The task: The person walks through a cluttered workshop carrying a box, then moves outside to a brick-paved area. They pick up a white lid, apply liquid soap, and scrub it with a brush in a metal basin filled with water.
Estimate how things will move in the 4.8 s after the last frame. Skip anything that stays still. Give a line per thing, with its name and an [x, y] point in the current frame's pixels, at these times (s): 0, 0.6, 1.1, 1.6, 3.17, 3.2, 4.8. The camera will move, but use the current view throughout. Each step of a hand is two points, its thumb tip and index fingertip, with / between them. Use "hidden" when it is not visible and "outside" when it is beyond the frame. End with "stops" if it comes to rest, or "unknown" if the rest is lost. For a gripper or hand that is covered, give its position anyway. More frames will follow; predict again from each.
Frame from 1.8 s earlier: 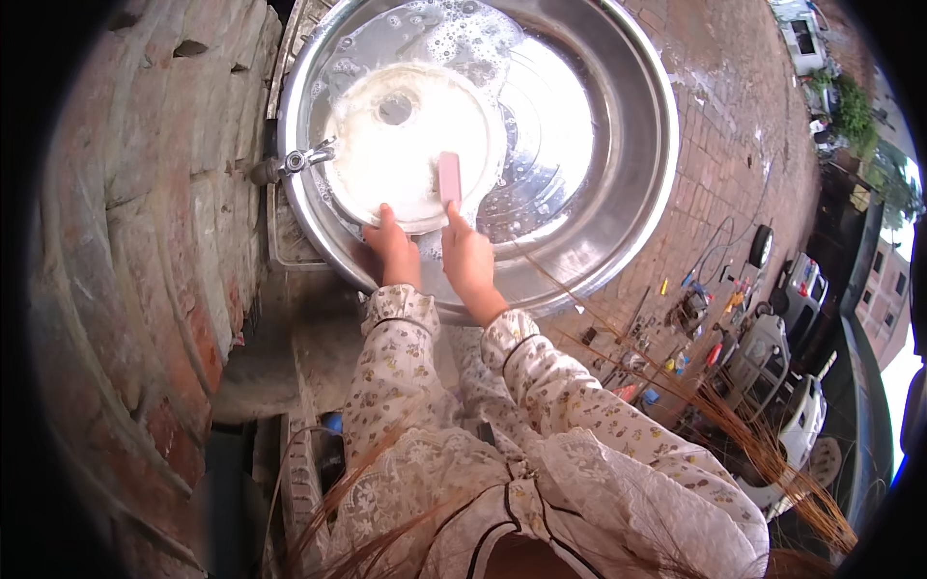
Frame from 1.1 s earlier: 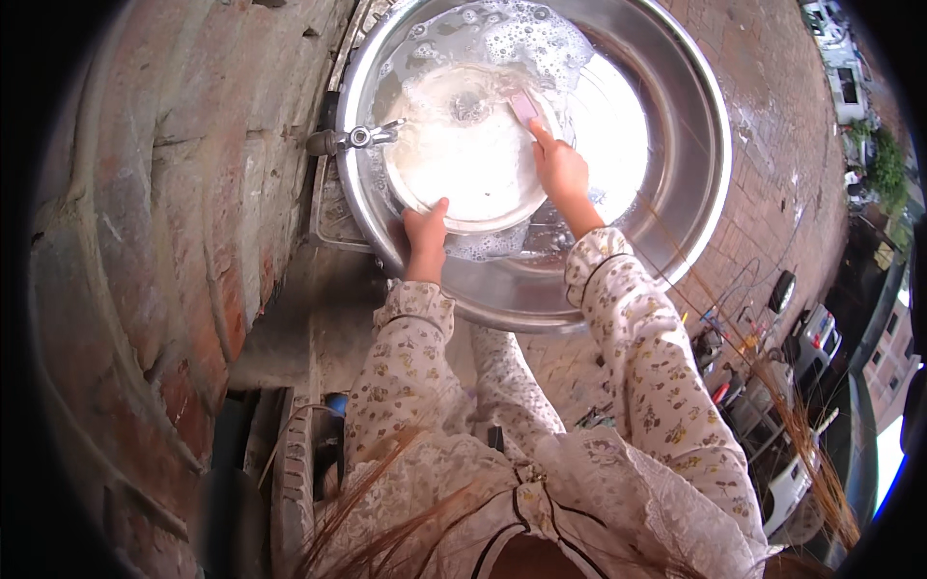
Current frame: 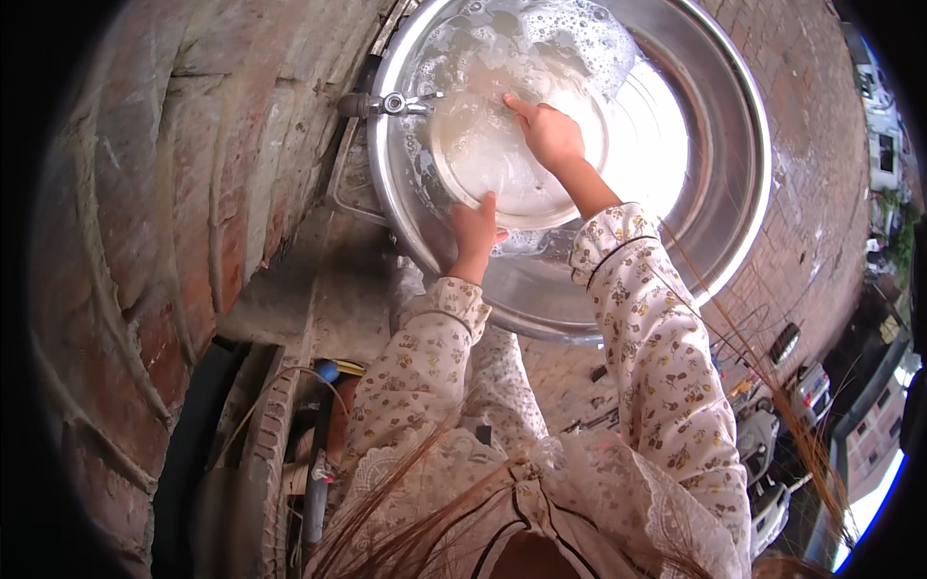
round white plastic lid with a hole: [519, 140] [540, 136] [540, 136] [540, 136] [527, 144] [532, 145] [543, 151]
pink scrubbing brush: [503, 93] [540, 129] [543, 132] [535, 142] [553, 65] [558, 66] [608, 86]
left hand: [500, 200]/[496, 210] [559, 307]/[566, 291] [560, 323]/[555, 315] [501, 194]/[481, 163] [498, 193]/[482, 175] [498, 194]/[482, 176] [496, 196]/[476, 182]
right hand: [524, 120]/[510, 103] [573, 161]/[560, 138] [571, 162]/[562, 141] [555, 179]/[548, 153] [560, 87]/[559, 77] [564, 86]/[562, 79] [623, 120]/[621, 106]

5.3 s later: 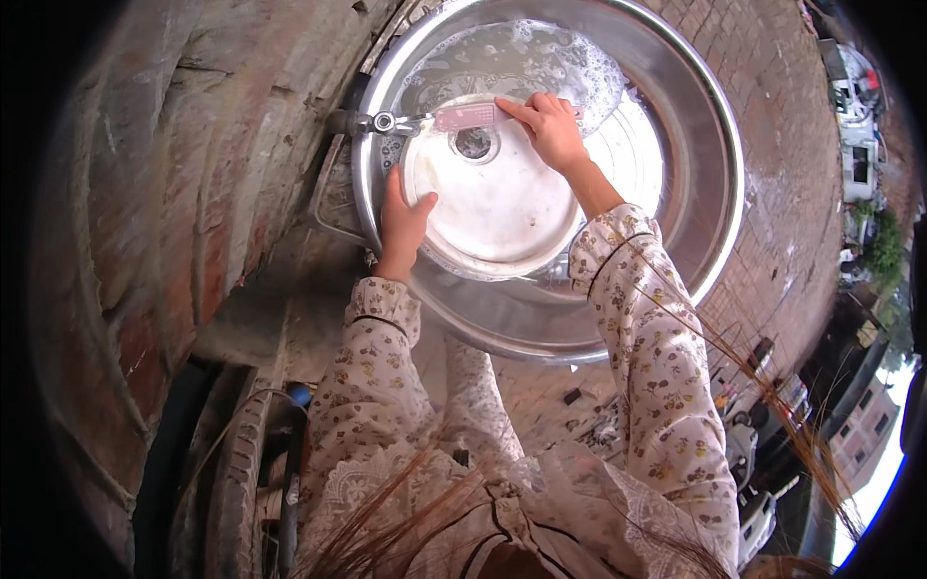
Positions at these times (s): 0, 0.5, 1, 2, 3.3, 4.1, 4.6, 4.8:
round white plastic lid with a hole: [492, 187] [486, 182] [484, 184] [489, 181] [493, 171] [494, 161] stops
pink scrubbing brush: [475, 114] [554, 116] [514, 107] [438, 183] [487, 129] [500, 123] stops
left hand: [434, 194]/[401, 165] [430, 196]/[398, 167] [429, 196]/[397, 167] [401, 175]/[402, 165] [417, 191]/[421, 175] stops
right hand: [524, 121]/[501, 105] [574, 145]/[573, 126] [528, 139]/[531, 120] [464, 216]/[465, 193] [446, 178]/[508, 153] stops

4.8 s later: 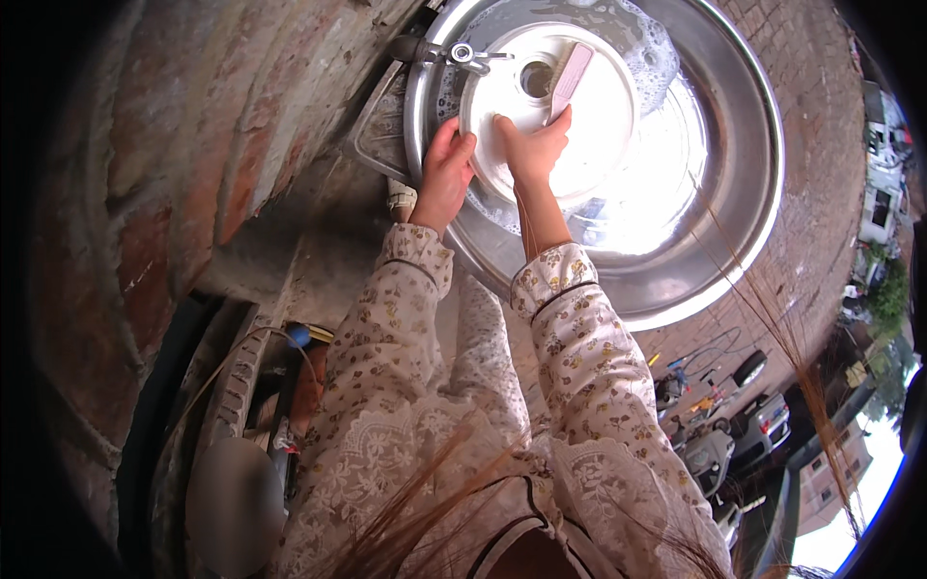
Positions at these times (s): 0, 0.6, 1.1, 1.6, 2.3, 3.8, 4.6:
round white plastic lid with a hole: [549, 116] [544, 109] [547, 107] [547, 107] [551, 111] [540, 100] [548, 81]
pink scrubbing brush: [568, 84] [577, 113] [572, 85] [565, 88] [561, 68] [651, 127] [537, 151]
left hand: [471, 134]/[472, 114] [467, 136]/[468, 116] [467, 135]/[469, 116] [468, 136]/[468, 115] [471, 134]/[472, 115] [484, 127]/[469, 116] [465, 96]/[478, 90]
right hand: [499, 122]/[568, 112] [501, 133]/[574, 137] [489, 107]/[569, 113] [488, 118]/[566, 118] [491, 104]/[572, 99] [645, 152]/[638, 159] [573, 170]/[569, 157]

